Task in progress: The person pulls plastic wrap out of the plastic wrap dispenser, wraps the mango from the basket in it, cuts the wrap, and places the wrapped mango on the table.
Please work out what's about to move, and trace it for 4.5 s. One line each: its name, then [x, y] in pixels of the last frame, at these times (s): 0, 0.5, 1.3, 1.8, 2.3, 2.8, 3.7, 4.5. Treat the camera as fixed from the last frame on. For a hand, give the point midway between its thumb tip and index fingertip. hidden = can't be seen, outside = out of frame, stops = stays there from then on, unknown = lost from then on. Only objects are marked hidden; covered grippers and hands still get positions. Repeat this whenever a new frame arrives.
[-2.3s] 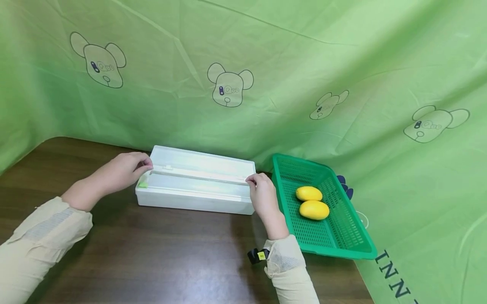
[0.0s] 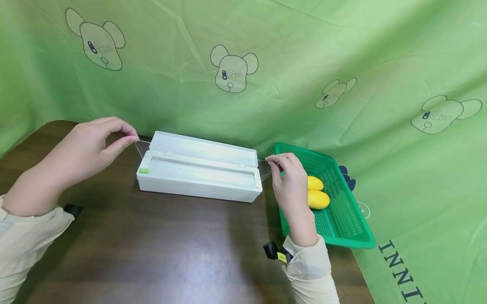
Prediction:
clear plastic wrap: [202, 159] [202, 176] [196, 216] stops
left hand: [137, 141] [127, 167] [131, 243] [133, 246] [136, 247] stops
right hand: [274, 161] [276, 183] [254, 247] [246, 253] [244, 251] [245, 252] [249, 258] [312, 172]

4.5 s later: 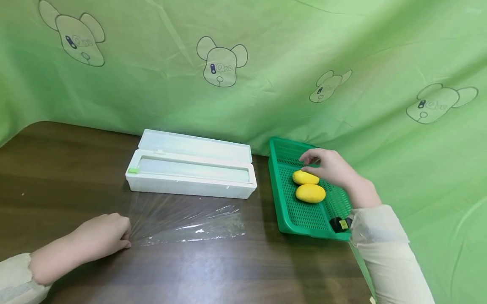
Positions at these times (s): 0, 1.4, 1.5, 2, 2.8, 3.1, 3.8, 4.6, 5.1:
clear plastic wrap: [188, 218] [189, 217] [189, 217] [189, 217] [189, 217] [188, 217] [188, 218] [185, 228] [184, 232]
yellow mango: [310, 193] [310, 199] [310, 198] [311, 196] [314, 183] [304, 183] [241, 203] [191, 211] [185, 217]
right hand: [307, 168] [312, 198] [312, 198] [313, 194] [315, 178] [304, 181] [243, 203] [196, 213] [189, 217]

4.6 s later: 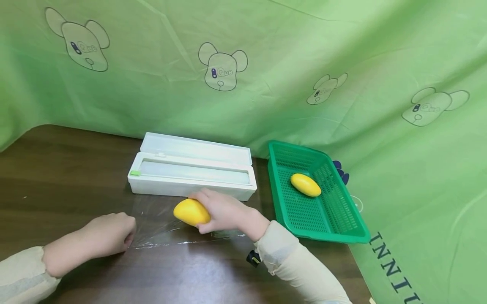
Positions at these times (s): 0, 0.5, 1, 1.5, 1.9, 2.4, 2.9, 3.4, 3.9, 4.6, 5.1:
clear plastic wrap: [186, 230] [185, 233] [185, 234] [188, 234] [193, 235] [196, 233] [195, 232] [196, 233] [199, 225] [196, 214] [193, 205]
left hand: [125, 244] [125, 245] [127, 243] [137, 232] [159, 214] [184, 211] [187, 213] [187, 215] stops
right hand: [197, 214] [190, 218] [192, 219] [195, 219] [206, 219] [204, 218] [204, 218] [219, 221] [246, 242] [239, 220] [217, 207]

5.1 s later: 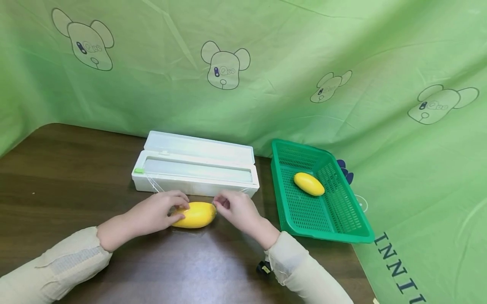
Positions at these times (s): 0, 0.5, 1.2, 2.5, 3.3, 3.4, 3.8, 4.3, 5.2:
clear plastic wrap: [196, 203] [195, 201] [194, 199] [193, 191] [196, 185] [196, 184] [196, 183] stops
yellow mango: [193, 215] [194, 214] [192, 214] [194, 203] [198, 198] [197, 197] [197, 195] [198, 193] [198, 189]
left hand: [190, 216] [191, 215] [188, 219] [191, 198] [192, 190] [191, 189] [192, 191] [196, 196] [192, 192]
right hand: [220, 205] [214, 209] [206, 215] [207, 201] [211, 191] [212, 188] [214, 192] [211, 196] [210, 192]

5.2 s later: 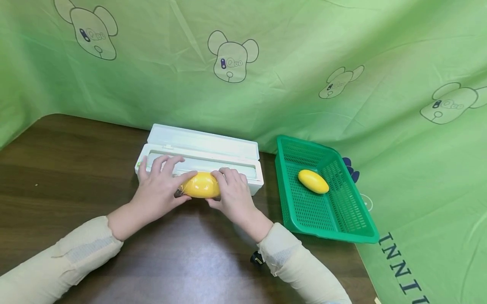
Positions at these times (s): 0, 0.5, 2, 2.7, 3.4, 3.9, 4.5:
yellow mango: [202, 185] [201, 185] [200, 193] stops
left hand: [196, 187] [195, 187] [190, 198] [190, 201] [192, 198] stops
right hand: [214, 188] [214, 187] [213, 195] [211, 198] [211, 200] [214, 200] [214, 197]

